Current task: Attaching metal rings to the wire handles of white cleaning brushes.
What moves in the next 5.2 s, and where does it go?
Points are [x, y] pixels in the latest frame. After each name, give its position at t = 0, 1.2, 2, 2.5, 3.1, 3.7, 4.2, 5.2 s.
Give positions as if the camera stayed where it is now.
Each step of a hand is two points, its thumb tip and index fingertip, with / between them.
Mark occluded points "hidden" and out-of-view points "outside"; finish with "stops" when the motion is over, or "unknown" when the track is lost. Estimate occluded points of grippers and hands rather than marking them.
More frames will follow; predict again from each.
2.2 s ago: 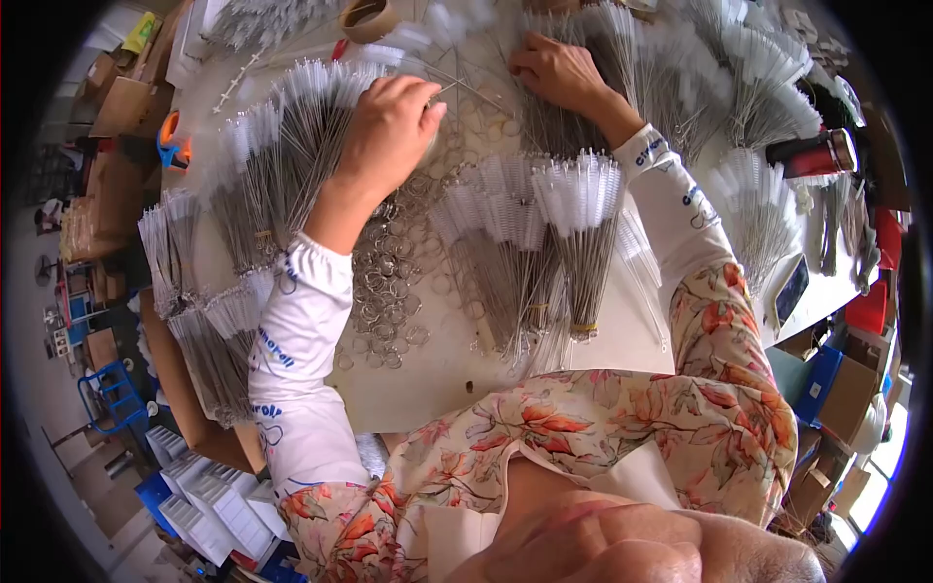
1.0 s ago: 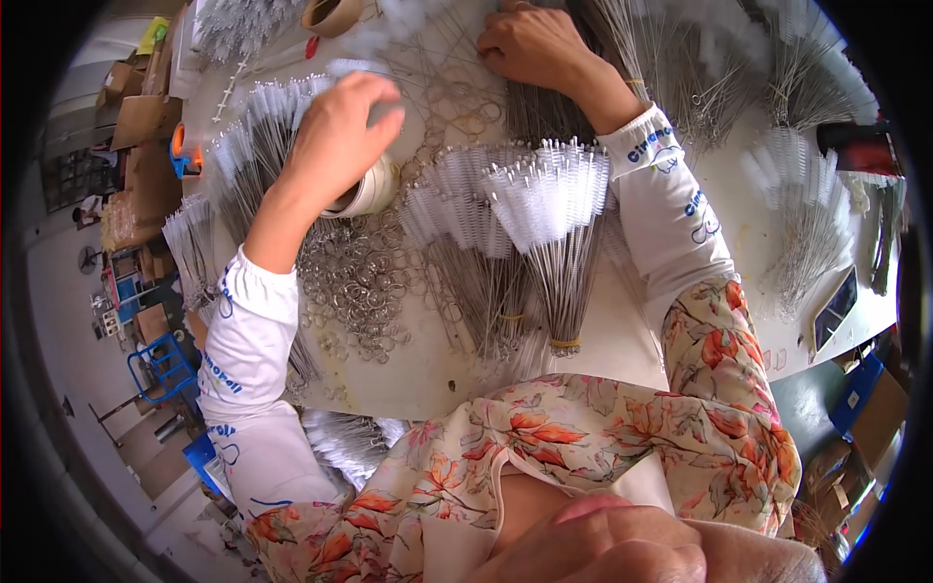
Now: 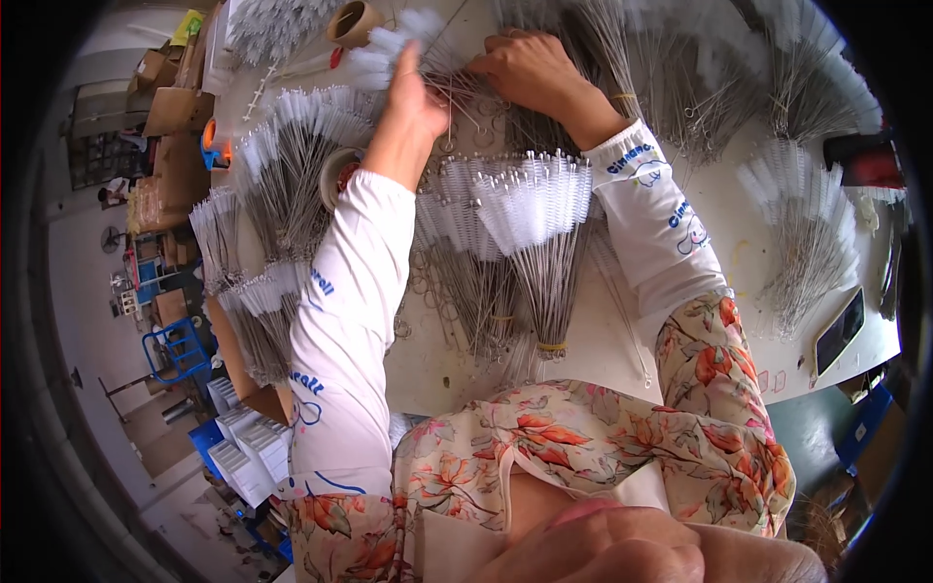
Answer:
bunch of large fluffy white brushes: [401, 55] [241, 81] [298, 66] [291, 66] [256, 108] [154, 215] [118, 282] [301, 319]
single large white brush: hidden hidden hidden [381, 41] [343, 84] [211, 153] [285, 294] hidden
left hand: [420, 45]/[444, 53] [284, 34]/[291, 33] [314, 32]/[332, 27] [304, 34]/[318, 32] [280, 68]/[287, 59] [141, 185]/[146, 170] [105, 266]/[104, 267] [359, 330]/[376, 326]
right hand: [496, 66]/[479, 68] [505, 45]/[483, 44] [481, 66]/[467, 61] [465, 45]/[450, 47] [441, 72]/[429, 53] [353, 222]/[319, 175] [470, 308]/[476, 312] [690, 255]/[691, 240]

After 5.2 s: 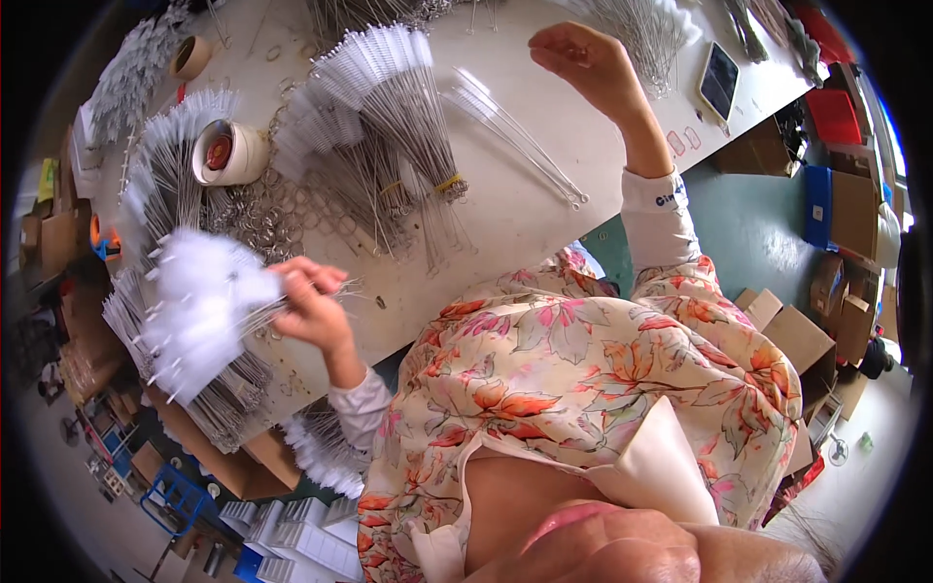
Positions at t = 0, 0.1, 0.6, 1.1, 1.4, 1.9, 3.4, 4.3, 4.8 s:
bunch of large fluffy white brushes: [219, 306] [223, 295] [278, 298] [226, 270] [230, 277] [221, 282] [197, 266] [198, 258] [192, 257]
left hand: [274, 277]/[292, 272] [281, 269]/[300, 262] [317, 267]/[321, 270] [266, 226]/[272, 233] [260, 238]/[269, 239] [257, 234]/[264, 239] [253, 228]/[256, 228] stops
right hand: [539, 55]/[533, 47] [527, 72]/[525, 59] [543, 126]/[549, 118] outside outside/[274, 2] outside outside [320, 24]/[313, 30] [319, 96]/[311, 119]

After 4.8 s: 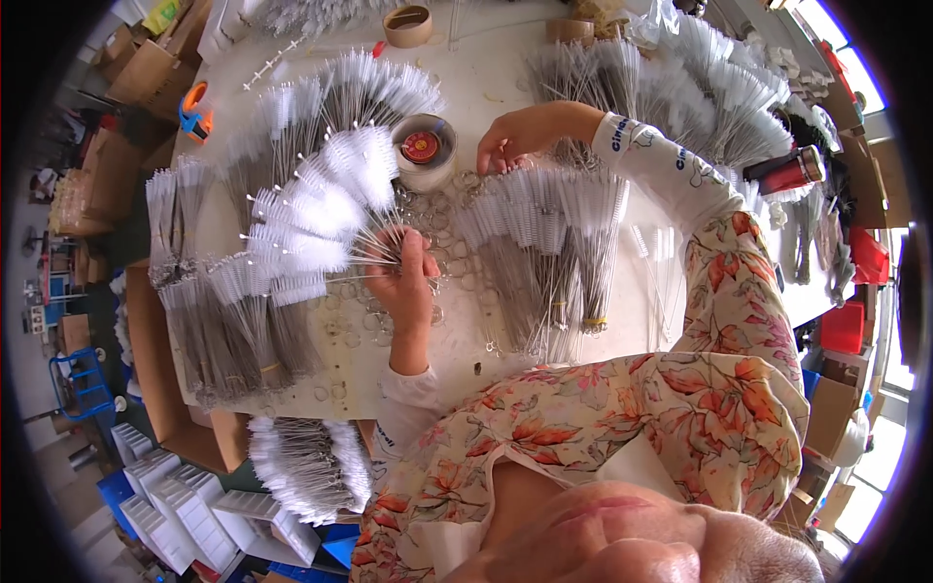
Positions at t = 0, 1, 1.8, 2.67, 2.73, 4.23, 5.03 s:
few long wire brushes with dark bristles: hidden hidden outside outside outside [448, 12] hidden
left hand: [413, 233]/[415, 235] [456, 84]/[434, 90] [459, 10]/[453, 19] [356, 24]/[363, 25] [359, 33]/[367, 31] [428, 14]/[430, 15] [358, 7]/[360, 6]
right hand: [506, 159]/[485, 171] [594, 244]/[602, 222] [591, 252]/[601, 226] [588, 243]/[595, 222] stops

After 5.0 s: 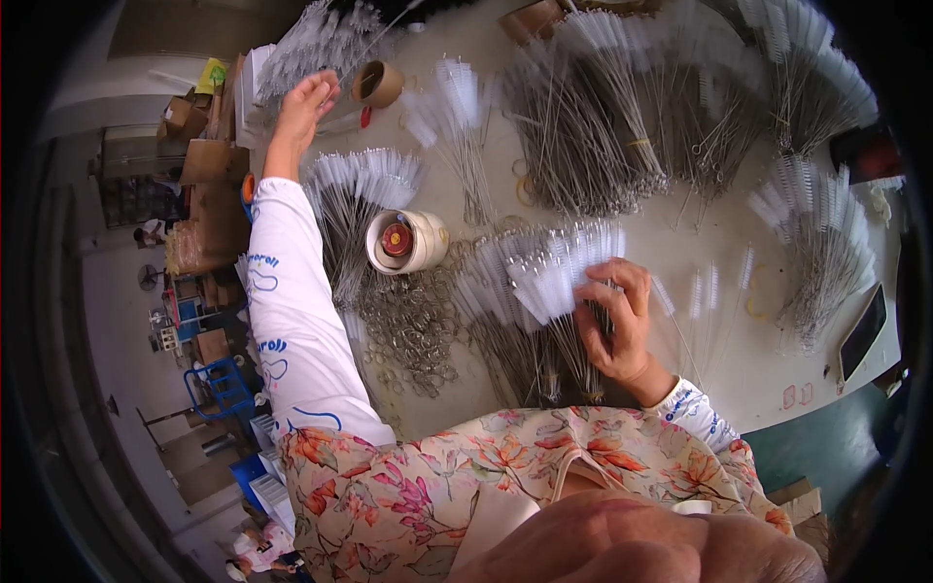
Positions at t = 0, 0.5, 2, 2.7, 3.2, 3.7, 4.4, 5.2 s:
loose cluster of small white brushes: [458, 128] [458, 128] [458, 128] [458, 128] [504, 92] [440, 136] stops
small white wire brush: hidden hidden hidden [330, 187] [334, 189] [326, 197] [271, 189] [263, 286]
left hand: [323, 83]/[329, 76] [225, 267]/[234, 254] [291, 243]/[294, 245] [339, 219]/[336, 221] [338, 225]/[335, 226] [327, 225]/[326, 226] [292, 211]/[294, 208] [275, 324]/[288, 312]
right hand: [585, 306]/[583, 290] [582, 286]/[581, 269] [481, 122]/[506, 118] [502, 88]/[498, 96] [553, 86]/[553, 81] [469, 64]/[468, 66] [595, 23]/[603, 29] [577, 108]/[571, 127]

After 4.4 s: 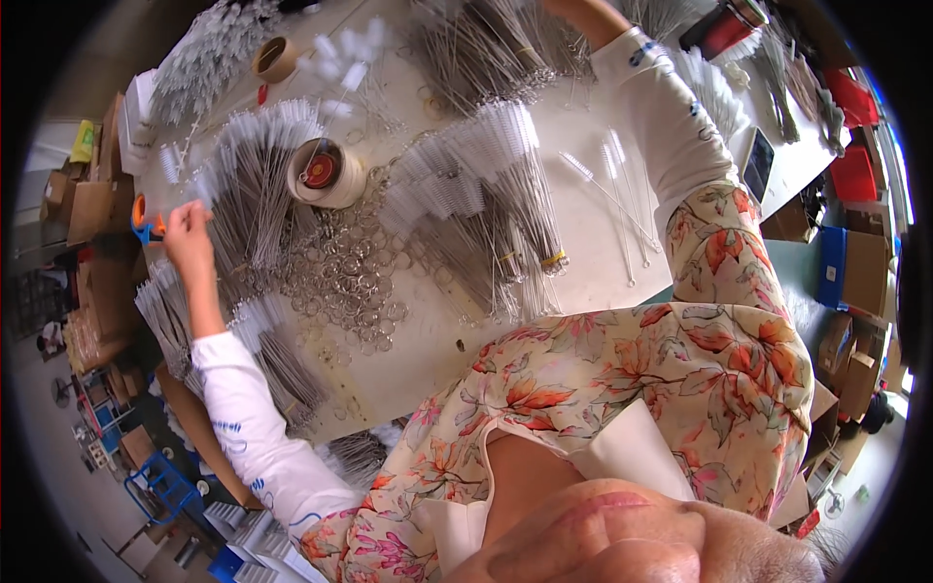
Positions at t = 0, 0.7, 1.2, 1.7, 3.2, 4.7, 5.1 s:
small white wire brush: [176, 178] [181, 262] [201, 290] [194, 318] hidden hidden hidden
set of assorted white wire brushes: hidden [482, 10] hidden hidden [558, 308] [516, 299] [466, 368]
metal split ring: hidden hidden hidden hidden hidden [382, 273] [443, 335]
left hand: [199, 198]/[199, 198] [199, 305]/[210, 293] [222, 333]/[236, 321] [224, 356]/[238, 337] [573, 260]/[578, 255] [388, 255]/[378, 255] [421, 303]/[421, 296]
right hand: outside [493, 8]/[484, 29] outside outside [604, 211]/[579, 205] [522, 273]/[516, 270] [463, 336]/[455, 328]

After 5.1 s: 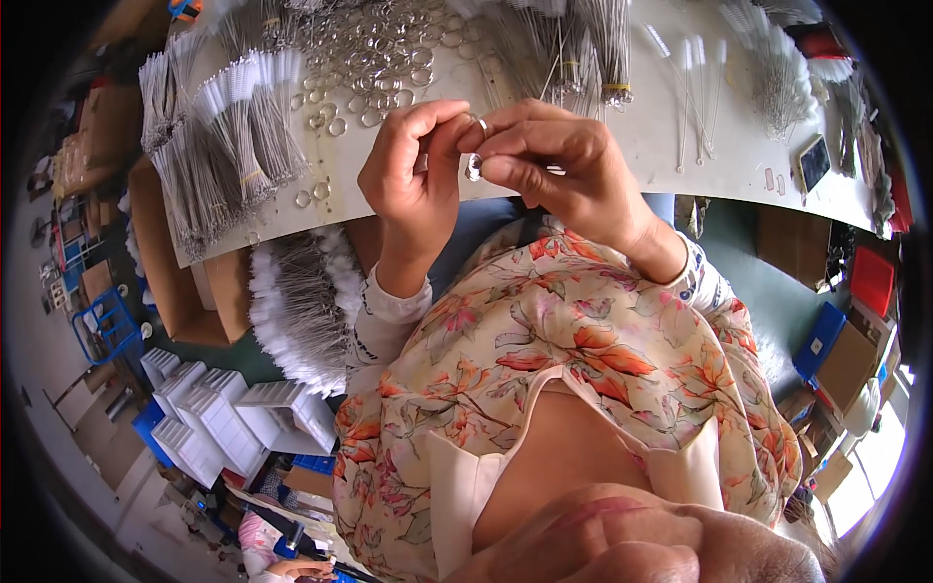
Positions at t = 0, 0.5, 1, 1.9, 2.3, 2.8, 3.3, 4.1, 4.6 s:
set of assorted white wire brushes: [503, 169] [622, 146] [481, 152] [554, 164] [540, 184] stops
metal split ring: [477, 127] [450, 159] [448, 153] [451, 171] [436, 192] stops
thin white wire brush: hidden hidden hidden hidden hidden hidden [183, 169] [143, 184] [248, 119]
left hand: [446, 114]/[450, 103] [455, 169]/[450, 124] [438, 148]/[434, 110] [284, 96]/[276, 96] [276, 105]/[276, 109] [188, 115]/[185, 113] [195, 173]/[194, 183] [158, 201]/[168, 184] [289, 167]/[305, 145]
right hand: [490, 166]/[482, 155] [497, 202]/[479, 181] [469, 141]/[462, 140] [477, 167]/[468, 161] [501, 15]/[509, 10] [503, 12]/[510, 5] outside [793, 87]/[791, 85] unknown

